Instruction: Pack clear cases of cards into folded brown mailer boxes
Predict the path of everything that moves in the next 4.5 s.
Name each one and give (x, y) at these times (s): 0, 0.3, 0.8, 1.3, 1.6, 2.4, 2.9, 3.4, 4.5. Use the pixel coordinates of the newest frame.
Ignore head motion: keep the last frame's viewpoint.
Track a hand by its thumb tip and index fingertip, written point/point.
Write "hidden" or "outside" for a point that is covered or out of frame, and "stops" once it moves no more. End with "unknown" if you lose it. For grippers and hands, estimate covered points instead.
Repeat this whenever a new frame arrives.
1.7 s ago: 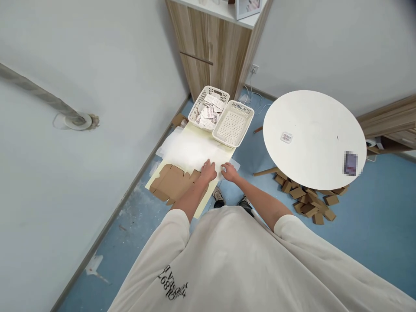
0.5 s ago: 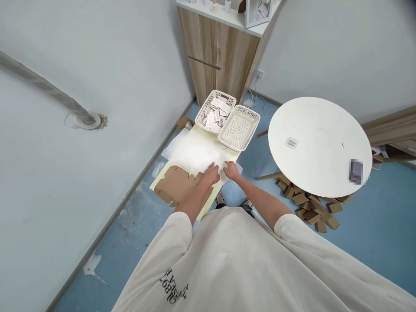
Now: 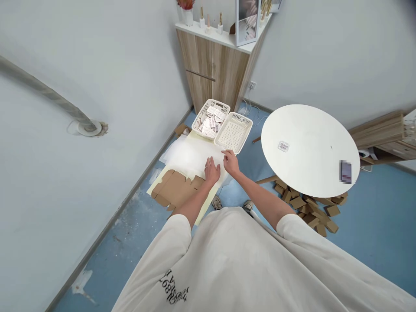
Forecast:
translucent white foam wrap sheet: (198, 156) (223, 147) (284, 152) (300, 161) (297, 157) (298, 149) (300, 149) (306, 150) (309, 152)
clear case of cards: (283, 146) (283, 146) (283, 146) (283, 146) (283, 146) (283, 146) (283, 144) (296, 148) (308, 159)
left hand: (218, 165)/(212, 156) (240, 160)/(233, 148) (285, 164)/(283, 153) (299, 177)/(297, 170) (297, 173)/(296, 168) (292, 157)/(294, 154) (286, 149)/(289, 141) (297, 151)/(299, 142) (310, 159)/(310, 153)
right hand: (227, 157)/(221, 151) (257, 152)/(257, 141) (313, 163)/(314, 159) (320, 178)/(319, 174) (306, 175)/(301, 167) (299, 161)/(303, 155) (294, 159)/(302, 151) (308, 164)/(309, 158) (316, 170)/(312, 170)

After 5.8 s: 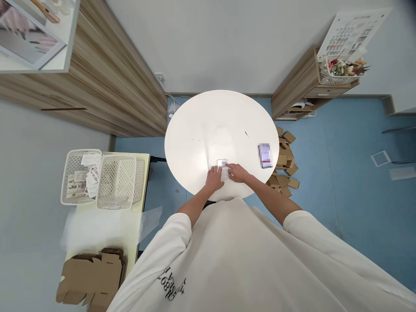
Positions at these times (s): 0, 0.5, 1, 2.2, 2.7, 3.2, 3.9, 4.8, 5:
translucent white foam wrap sheet: (220, 153) (222, 151) (221, 152) (221, 157) (220, 157) (220, 155) (221, 159) (227, 160) (227, 160)
left hand: (223, 183)/(222, 169) (216, 177)/(219, 171) (212, 165)/(216, 159) (221, 171)/(221, 164) (219, 166)/(217, 165) (218, 168)/(221, 155) (216, 168)/(220, 158) (221, 163)/(223, 155) (221, 166)/(223, 155)
right hand: (231, 176)/(229, 177) (228, 173)/(227, 174) (229, 161)/(229, 162) (225, 171)/(223, 163) (221, 167)/(224, 167) (223, 160)/(223, 158) (224, 170)/(223, 158) (232, 166)/(233, 156) (233, 168)/(236, 158)

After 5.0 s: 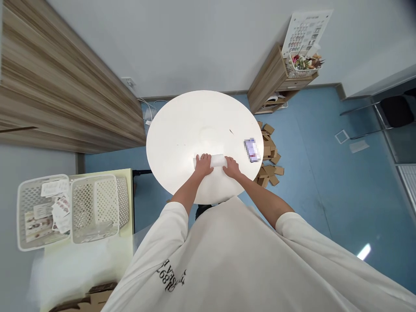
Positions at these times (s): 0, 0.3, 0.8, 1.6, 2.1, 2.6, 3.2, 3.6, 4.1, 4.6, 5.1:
translucent white foam wrap sheet: (216, 160) (217, 161) (215, 166) (209, 161) (205, 166) (203, 161) (209, 158) (209, 158) (209, 160) (208, 163) (206, 162)
left hand: (212, 168)/(212, 156) (209, 168)/(212, 157) (211, 174)/(215, 165) (210, 173)/(212, 158) (198, 172)/(194, 165) (199, 172)/(197, 170) (210, 171)/(210, 169) (208, 174)/(213, 170) (206, 176)/(212, 168) (210, 177)/(210, 171) (205, 168)/(203, 162)
right hand: (224, 167)/(225, 157) (224, 166)/(227, 161) (220, 167)/(224, 164) (214, 170)/(213, 165) (213, 168)/(213, 165) (209, 169)/(210, 167) (216, 170)/(212, 167) (218, 171)/(212, 168) (220, 175)/(211, 167) (216, 175)/(211, 171) (211, 161)/(209, 159)

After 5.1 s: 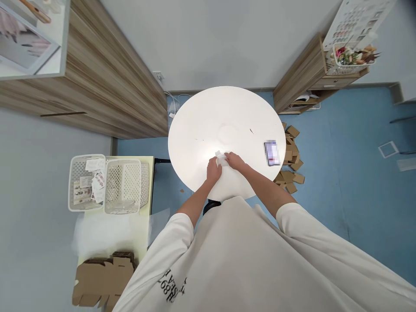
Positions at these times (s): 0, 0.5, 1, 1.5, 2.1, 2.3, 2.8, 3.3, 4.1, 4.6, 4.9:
translucent white foam wrap sheet: (222, 159) (222, 158) (211, 156) (188, 156) stops
brown cardboard mailer box: (104, 280) (104, 280) (104, 280) (104, 280) (104, 280) (104, 280) (104, 280) (104, 280) (108, 275) (98, 285) (83, 299)
left hand: (220, 165)/(219, 159) (220, 175)/(225, 163) (209, 174)/(212, 162) (184, 173)/(189, 160) (192, 183)/(194, 170) (199, 197)/(198, 183) (187, 230)/(183, 217) (141, 283)/(134, 275) (124, 297)/(127, 290) outside/(110, 307) outside
right hand: (226, 159)/(225, 157) (230, 164)/(228, 157) (216, 166)/(215, 158) (193, 167)/(192, 157) (208, 177)/(205, 170) (212, 188)/(209, 181) (198, 215)/(194, 209) (151, 263)/(147, 260) (130, 283)/(126, 278) (113, 295)/(109, 294) outside

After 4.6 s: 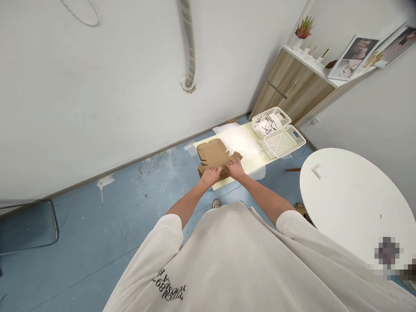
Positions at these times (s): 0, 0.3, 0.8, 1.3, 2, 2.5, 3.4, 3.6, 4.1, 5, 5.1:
brown cardboard mailer box: (217, 156) (217, 152) (263, 145) (342, 195) (351, 204) (341, 201) stops
left hand: (217, 174)/(219, 172) (216, 167)/(219, 160) (263, 165)/(265, 155) (340, 209)/(341, 200) (345, 213)/(341, 206) (326, 204)/(332, 202) (332, 205)/(338, 207) (333, 206)/(343, 207) (334, 206)/(340, 207) (330, 193)/(333, 188) (330, 194)/(332, 188)
right hand: (229, 169)/(224, 166) (227, 162)/(221, 157) (272, 163)/(267, 154) (352, 214)/(344, 202) (352, 221)/(346, 214) (338, 216)/(334, 212) (362, 212)/(357, 209) (365, 214)/(359, 211) (356, 213)/(356, 209) (343, 213)/(352, 207) (342, 213)/(352, 207)

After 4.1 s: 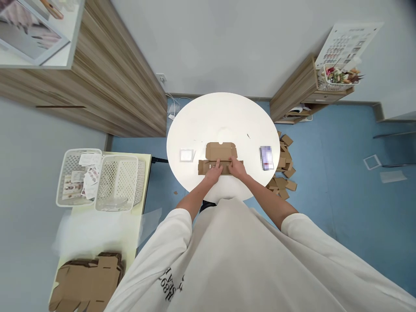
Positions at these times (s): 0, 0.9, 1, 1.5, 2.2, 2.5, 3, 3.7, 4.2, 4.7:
left hand: (217, 175)/(223, 168) (205, 171)/(203, 162) (206, 171)/(204, 162) (216, 174)/(215, 163) (215, 175)/(212, 173) (214, 176)/(214, 163) stops
right hand: (230, 165)/(230, 158) (226, 174)/(227, 159) (226, 174)/(227, 159) (227, 174)/(228, 159) (226, 176)/(228, 159) (226, 176)/(228, 159) (235, 174)/(238, 161) (237, 172)/(234, 161) (230, 173)/(230, 169) (233, 175)/(231, 174)

